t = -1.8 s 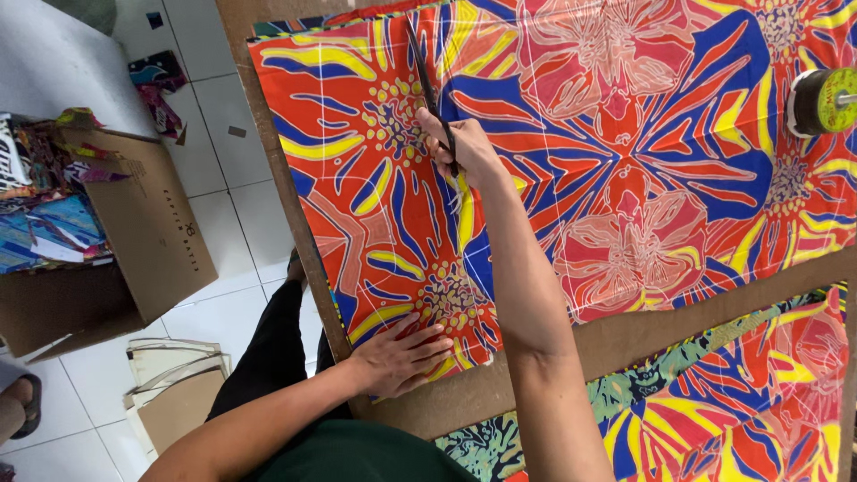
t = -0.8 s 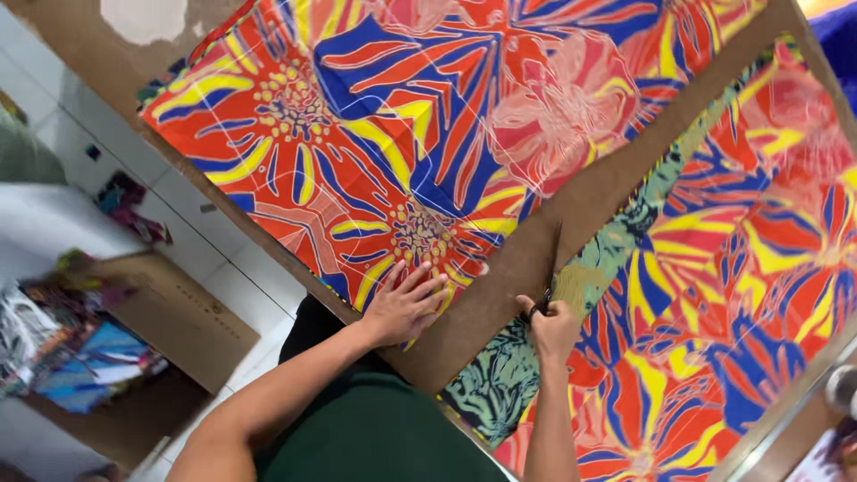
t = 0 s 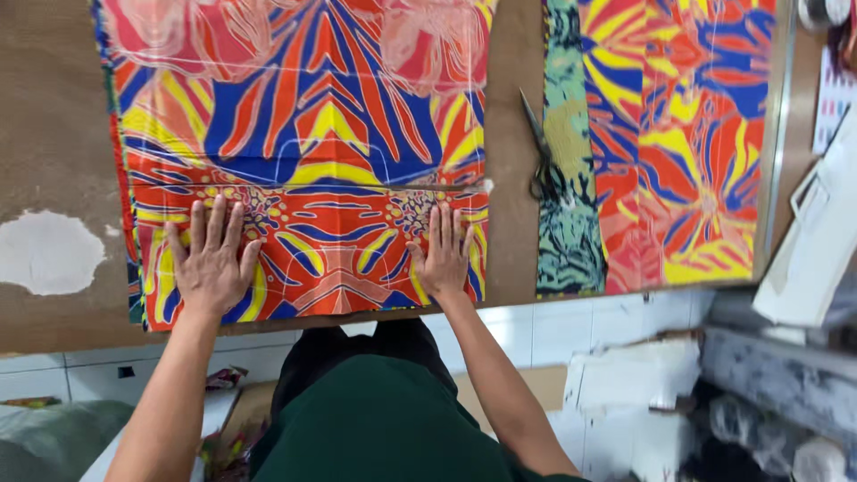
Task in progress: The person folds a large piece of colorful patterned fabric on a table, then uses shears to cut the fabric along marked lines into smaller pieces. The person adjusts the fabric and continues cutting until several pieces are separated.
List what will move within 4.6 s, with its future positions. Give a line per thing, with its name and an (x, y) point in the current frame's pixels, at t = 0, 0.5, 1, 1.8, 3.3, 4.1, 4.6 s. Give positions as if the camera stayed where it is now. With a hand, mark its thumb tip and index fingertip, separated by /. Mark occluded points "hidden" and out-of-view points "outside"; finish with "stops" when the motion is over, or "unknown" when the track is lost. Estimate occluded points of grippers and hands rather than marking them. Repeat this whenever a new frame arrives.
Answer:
short red floral fabric stack: (319, 252) (313, 254) (324, 258) (365, 252) (360, 249) (357, 250) (356, 260)
left hand: (254, 245)/(235, 207) (265, 254)/(251, 216) (317, 256)/(311, 217) (485, 271)/(493, 241) (492, 257)/(484, 261) (493, 259)/(493, 254) (492, 268)/(494, 234)
right hand: (408, 242)/(435, 207) (403, 248)/(425, 213) (382, 243)/(403, 205) (494, 285)/(510, 278) (509, 270)/(508, 273) (517, 263)/(515, 264) (531, 197)/(543, 174)

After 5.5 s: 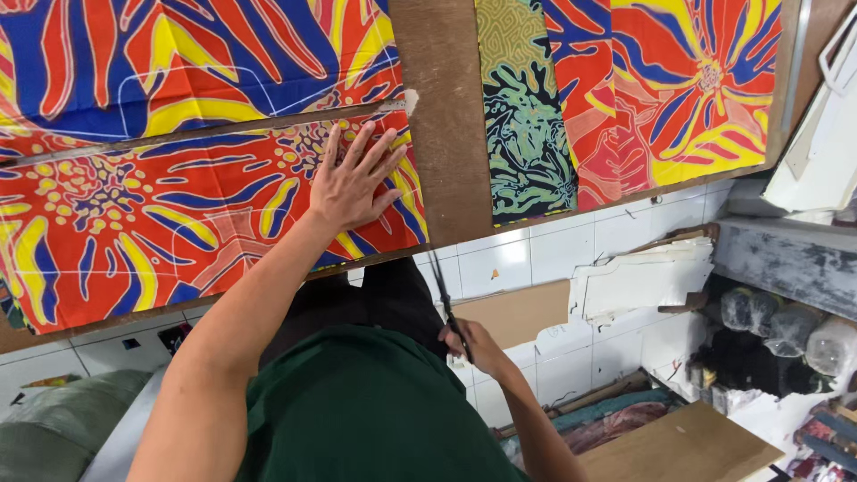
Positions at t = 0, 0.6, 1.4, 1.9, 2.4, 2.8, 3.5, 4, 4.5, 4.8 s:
black shears: (447, 305) (432, 306) (436, 287) (433, 256) (432, 249) (430, 240) (419, 202) (415, 184) (461, 214) (478, 211)
narrow red fabric strip: hidden hidden hidden hidden hidden hidden (419, 164) (419, 164) (443, 175) (454, 210)
left hand: (401, 193)/(405, 145) (402, 192)/(409, 147) (400, 188)/(408, 146) (393, 180)/(408, 145) (384, 171)/(394, 131) (384, 171)/(393, 130) (384, 172)/(383, 122) (384, 168)/(383, 120) (400, 173)/(394, 122) (446, 249)/(454, 233)
right hand: (448, 329)/(446, 337) (428, 334)/(433, 343) (423, 313)/(436, 328) (420, 283)/(435, 301) (421, 278)/(437, 295) (419, 270)/(434, 286) (410, 235)/(422, 255) (404, 215)/(418, 237) (443, 245)/(455, 260) (467, 250)/(478, 259)

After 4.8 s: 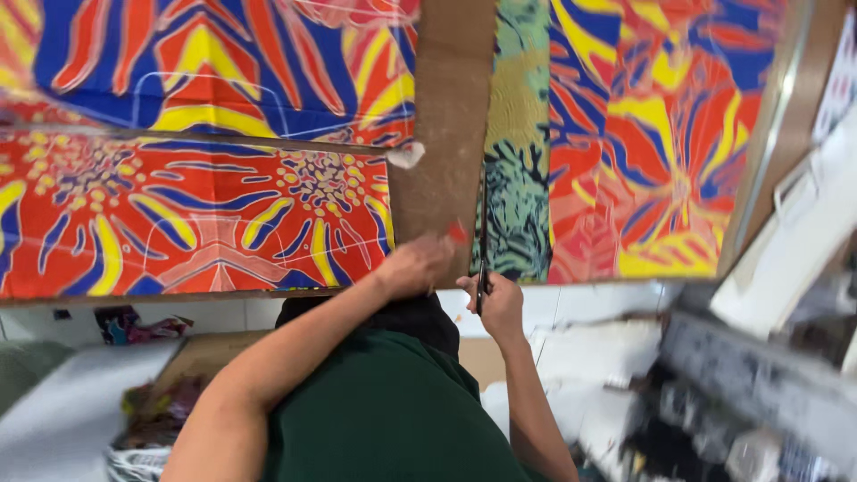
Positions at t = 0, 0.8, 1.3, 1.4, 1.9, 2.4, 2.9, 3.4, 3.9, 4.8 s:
black shears: (482, 244) (489, 255) (472, 246) (471, 251) (460, 246) (449, 251) (414, 249) (411, 243) (411, 243) (367, 234)
short red floral fabric stack: (198, 217) (235, 246) (257, 222) (252, 223) (247, 214) (247, 195) (238, 192) stops
left hand: (437, 276)/(448, 263) (401, 306)/(384, 291) (372, 281)/(366, 277) (359, 278)/(353, 271) (361, 271)/(346, 271) (323, 257)/(323, 259) (333, 262)/(301, 235) (347, 260)/(288, 233) (349, 261)/(282, 234) (353, 260)/(279, 233)
right hand: (460, 279)/(467, 290) (480, 284)/(493, 286) (488, 283)/(506, 281) (487, 283)/(503, 282) (481, 279)/(494, 279) (465, 278)/(482, 276) (432, 275)/(456, 271) (424, 273)/(451, 266) (422, 271)/(448, 267) (382, 263)/(412, 255)

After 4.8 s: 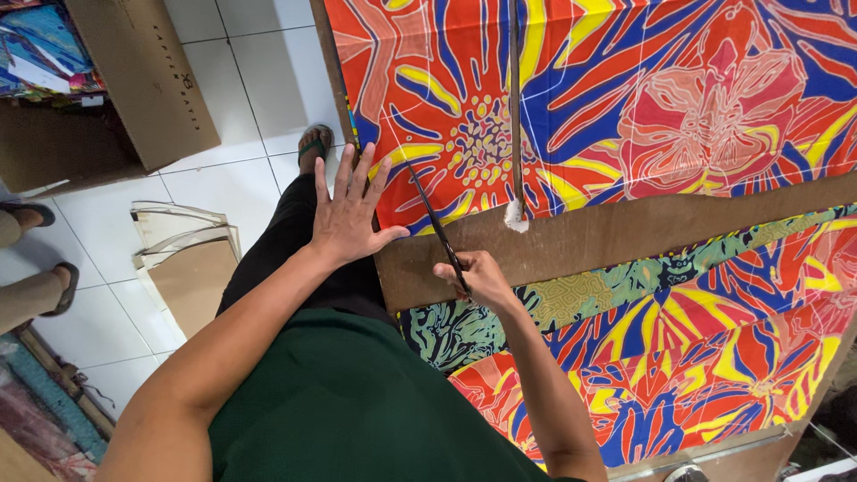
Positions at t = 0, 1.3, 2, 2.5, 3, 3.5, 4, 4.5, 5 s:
black shears: (441, 233) (433, 231) (452, 280) (407, 235) (422, 225) (431, 224) stops
short red floral fabric stack: (426, 107) (422, 62) (421, 56) (448, 63) stops
left hand: (409, 238)/(387, 161) (398, 211)/(402, 183) (373, 111)/(393, 88) (482, 171)/(514, 160) (471, 167)/(508, 162) stops
right hand: (435, 268)/(455, 281) (422, 272)/(437, 287) (431, 285)/(412, 294) (388, 252)/(369, 258) (407, 241)/(385, 248) (418, 237)/(393, 246) (419, 240)/(396, 254) (426, 239)/(401, 250) (423, 237)/(402, 249)

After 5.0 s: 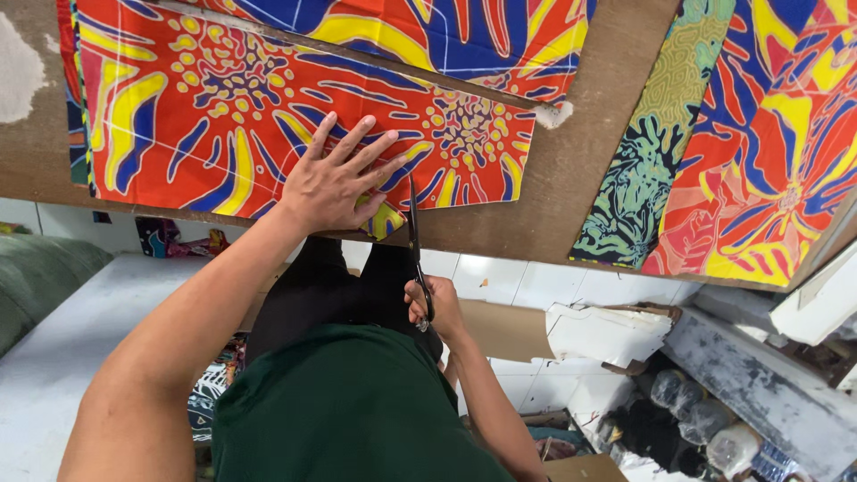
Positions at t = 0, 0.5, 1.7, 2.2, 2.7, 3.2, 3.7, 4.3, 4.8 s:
black shears: (416, 254) (419, 252) (429, 248) (435, 232) (409, 217) (394, 212) (403, 215) (355, 216) (343, 210)
left hand: (385, 199)/(406, 159) (377, 205)/(398, 164) (339, 240)/(340, 217) (342, 243)/(341, 220) (344, 245)/(338, 221) (345, 245)/(338, 222) (341, 250)/(321, 216) (211, 181)/(172, 133) (208, 182)/(184, 131)
right hand: (408, 285)/(410, 301) (415, 282)/(421, 300) (440, 286)/(460, 290) (449, 268)/(474, 266) (430, 256)/(458, 253) (412, 248)/(445, 245) (425, 252)/(448, 250) (370, 250)/(400, 246) (363, 251)/(395, 242)

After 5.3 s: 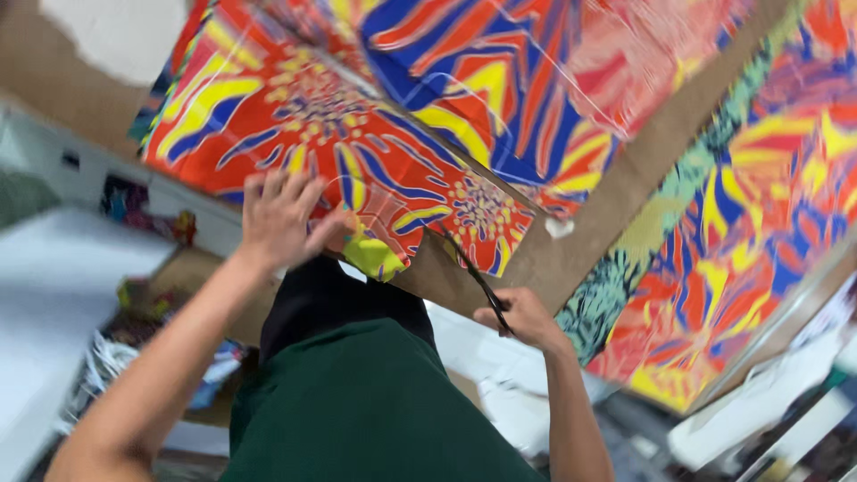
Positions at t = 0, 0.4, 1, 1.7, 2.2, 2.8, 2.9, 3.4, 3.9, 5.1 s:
black shears: (478, 278) (508, 298) (516, 318) (330, 247) (324, 234) (337, 209) (337, 210) (338, 204) (340, 210) (357, 158)
short red floral fabric stack: (335, 154) (420, 178) (434, 170) (464, 115) (454, 115) (449, 115) (450, 116) (451, 113) stops
left hand: (342, 219)/(325, 186) (441, 277)/(437, 266) (377, 147)/(404, 115) (346, 146)/(363, 129) (349, 139)/(359, 130) (387, 95)/(428, 75) (387, 95)/(426, 74) (397, 94)/(436, 77) (424, 107)/(460, 105) (439, 85)/(476, 96)
right hand: (476, 315)/(495, 322) (493, 325)/(483, 332) (490, 324)/(486, 334) (288, 259)/(279, 274) (301, 245)/(290, 269) (307, 220)/(303, 249) (302, 222)/(298, 249) (310, 216)/(301, 243) (321, 213)/(310, 232) (329, 156)/(312, 183)

